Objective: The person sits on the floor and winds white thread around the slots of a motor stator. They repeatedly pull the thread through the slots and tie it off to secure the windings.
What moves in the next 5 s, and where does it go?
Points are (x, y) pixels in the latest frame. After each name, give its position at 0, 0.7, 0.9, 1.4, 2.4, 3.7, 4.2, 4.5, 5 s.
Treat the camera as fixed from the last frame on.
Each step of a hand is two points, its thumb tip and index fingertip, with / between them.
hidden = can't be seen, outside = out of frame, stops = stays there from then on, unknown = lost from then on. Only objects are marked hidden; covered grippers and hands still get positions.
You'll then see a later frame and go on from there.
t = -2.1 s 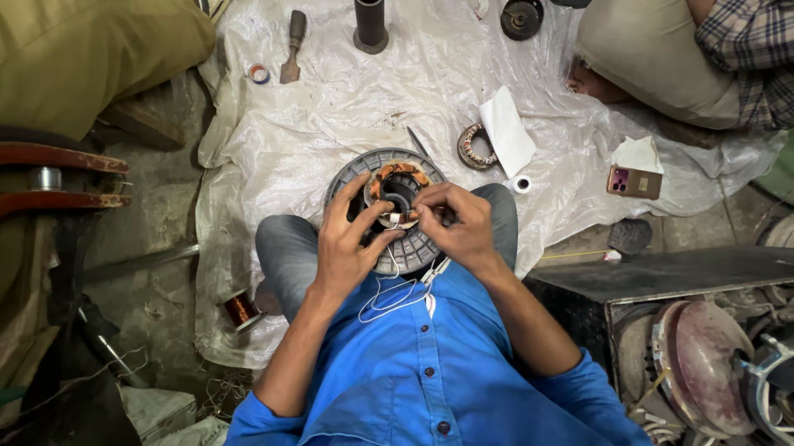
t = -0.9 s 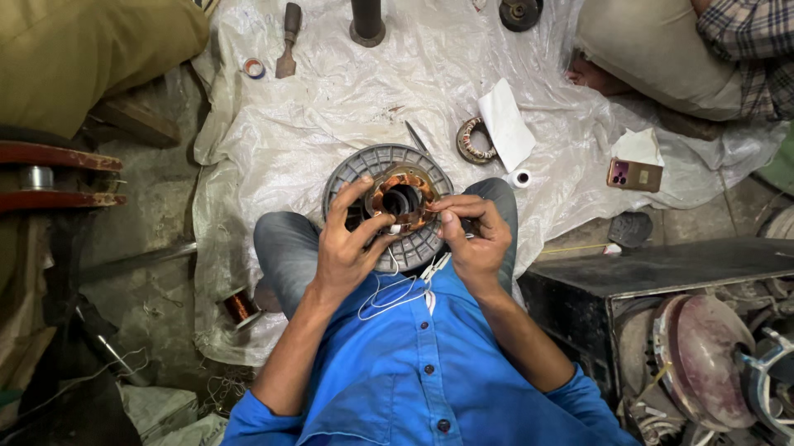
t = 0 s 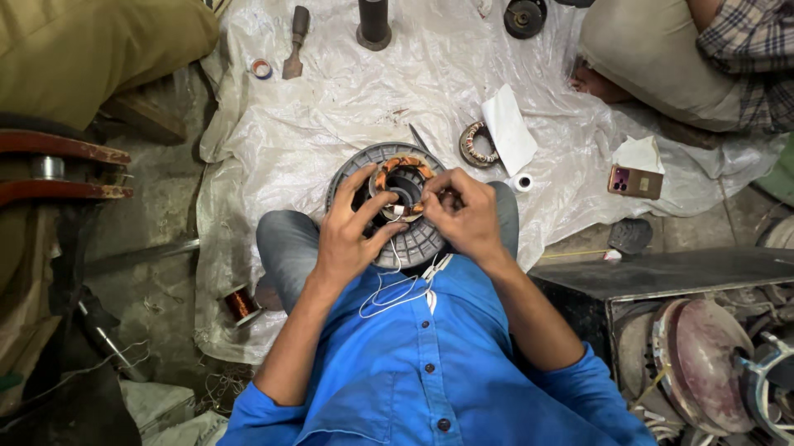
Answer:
white thread: (395, 275) (403, 243) (410, 255) (405, 276) (400, 248) (408, 201) (410, 203) (409, 189) (414, 185)
left hand: (404, 229)/(392, 196) (418, 266)/(413, 259) (422, 273)/(423, 267) (448, 317)/(455, 317) (400, 287)/(431, 298) (390, 144)/(375, 145) (401, 229)/(400, 202) (407, 231)/(400, 209) (407, 230)/(403, 209)
right hand: (427, 196)/(432, 192) (430, 218)/(435, 196) (422, 321)/(421, 298) (446, 274)/(422, 267) (428, 224)/(436, 211) (408, 239)/(413, 231) (409, 234)/(413, 229) (409, 211)/(417, 204) (412, 205)/(418, 195)

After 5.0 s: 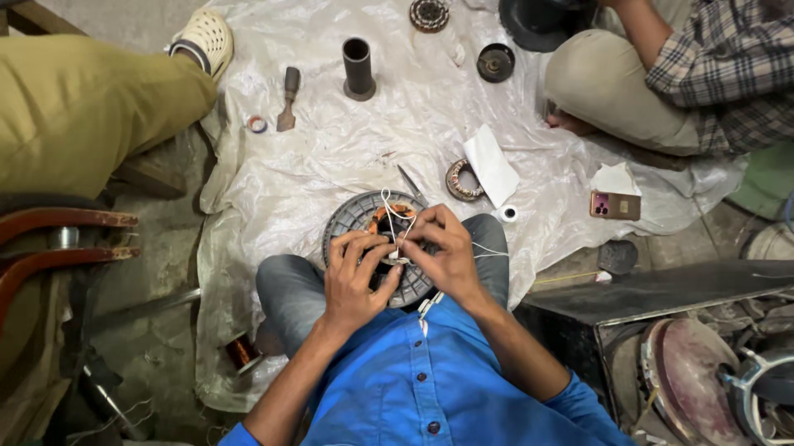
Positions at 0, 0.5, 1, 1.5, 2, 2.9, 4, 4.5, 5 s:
white thread: (402, 225) (402, 238) (476, 243) (487, 250) (408, 303) (400, 277) (421, 316) (429, 312) (425, 319)
left hand: (398, 268)/(392, 249) (399, 266)/(394, 247) (400, 265)/(394, 247) (399, 268)/(391, 247) (390, 269)/(387, 247) (396, 267)/(394, 247) (401, 318)/(412, 307) (382, 326)/(407, 308) (424, 297)/(418, 268)
right hand: (401, 245)/(406, 235) (414, 249)/(427, 242) (641, 215)/(640, 216) (415, 265)/(422, 254) (410, 321)/(409, 305) (391, 325)/(401, 327) (444, 243)/(444, 235) (450, 232)/(453, 232) (434, 279)/(435, 266)

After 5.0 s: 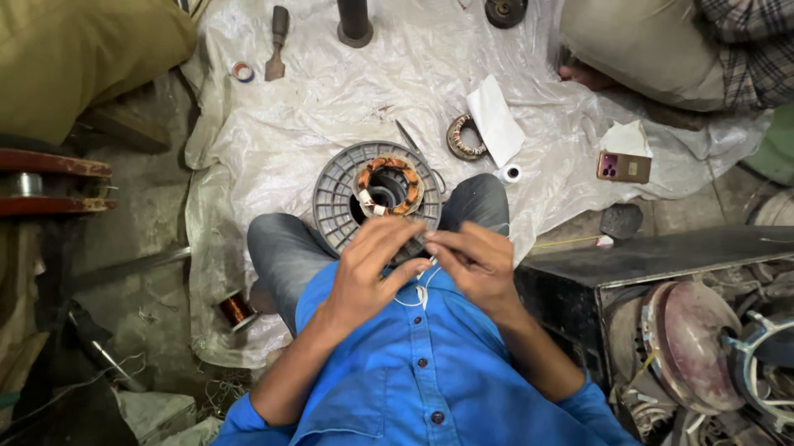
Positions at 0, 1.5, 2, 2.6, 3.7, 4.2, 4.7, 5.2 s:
white thread: (419, 287) (405, 301) (405, 300) (404, 301) (405, 243) (413, 265) (404, 275) (401, 276)
left hand: (419, 264)/(413, 234) (389, 233)/(372, 192) (389, 234)/(373, 196) (390, 232)/(372, 192) (406, 298)/(407, 293) (436, 316)/(447, 307) (408, 335)/(422, 342) (398, 336)/(414, 350)
right hand: (431, 245)/(432, 232) (420, 195)/(418, 188) (423, 195)/(420, 190) (400, 204)/(399, 192) (423, 281)/(418, 270) (438, 372)/(414, 330) (460, 338)/(443, 289) (411, 258)/(416, 236)

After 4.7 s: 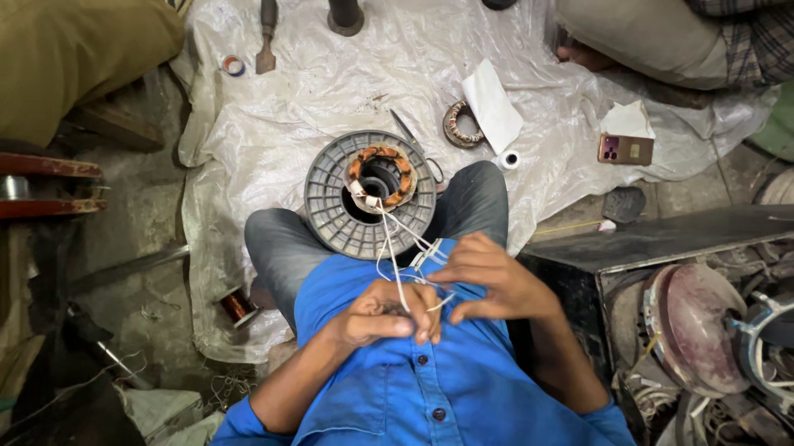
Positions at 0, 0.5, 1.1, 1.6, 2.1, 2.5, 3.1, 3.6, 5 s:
white thread: (399, 266) (396, 268) (387, 267) (399, 262) (391, 255) (410, 210) (367, 250) (382, 242) (383, 198)
left hand: (404, 326)/(418, 333) (393, 328)/(411, 341) (385, 334)/(408, 348) (378, 333)/(400, 344) (381, 339)/(402, 346) (361, 306)/(375, 313) (356, 359)/(378, 346) (367, 298)/(371, 294) (381, 150)/(372, 132)
right hand: (459, 328)/(440, 280) (407, 249)/(411, 226) (387, 246)/(388, 224) (463, 232)/(458, 237) (426, 236)/(425, 228) (631, 221)/(614, 220) (426, 230)/(433, 206) (429, 336)/(430, 328) (383, 232)/(387, 224)

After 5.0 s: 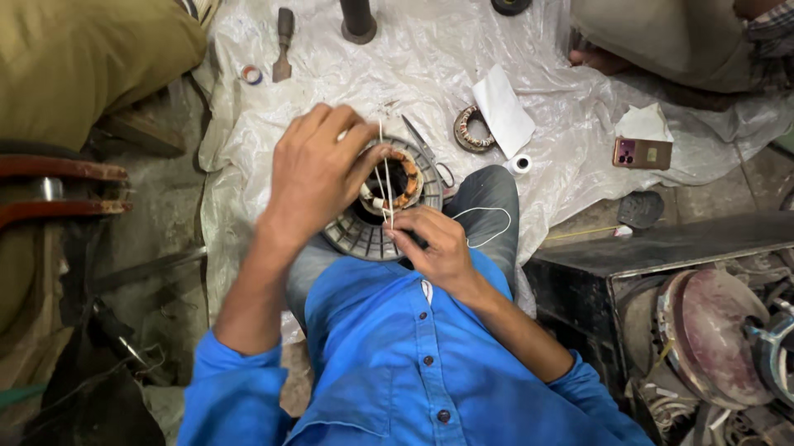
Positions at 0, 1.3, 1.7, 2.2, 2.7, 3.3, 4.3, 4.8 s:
white thread: (388, 198) (409, 192) (408, 190) (413, 186) (411, 189) (441, 201) (408, 216) (399, 234)
left hand: (387, 151)/(378, 133) (386, 219)/(385, 198) (390, 217)/(386, 197) (397, 212)/(388, 198) (396, 212)/(385, 198) (397, 211)/(386, 199) (395, 212)/(396, 195) (391, 214)/(398, 197)
right hand: (389, 233)/(393, 224) (411, 235)/(410, 227) (406, 224)/(407, 215) (412, 213)/(412, 197) (412, 213)/(423, 198) (505, 192)/(508, 188) (407, 232)/(413, 219) (405, 252)/(401, 243)

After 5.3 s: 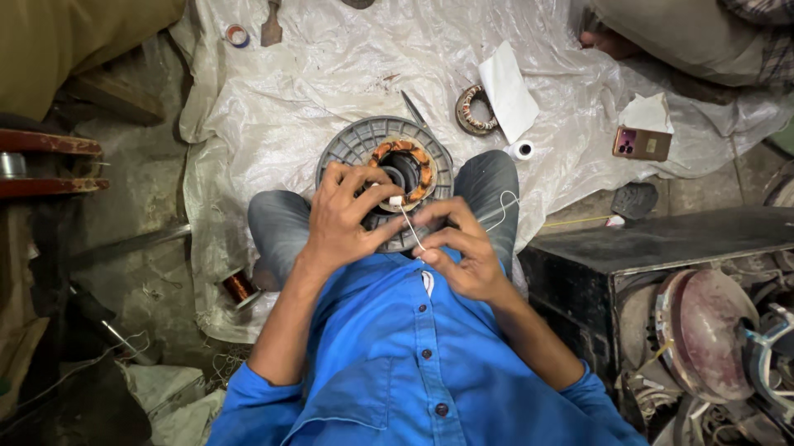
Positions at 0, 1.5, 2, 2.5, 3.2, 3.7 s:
white thread: (416, 238) (405, 230) (394, 261) (437, 254) (442, 261) (410, 276)
left hand: (403, 217)/(395, 192) (393, 218)/(389, 197) (392, 216)/(392, 194) (419, 288)/(426, 263) (399, 292)/(419, 272) (404, 240)/(401, 231)
right hand: (421, 255)/(421, 251) (429, 264)/(425, 274) (395, 313)/(395, 298) (460, 204)/(462, 200) (514, 182)/(512, 173) (427, 232)/(432, 220)

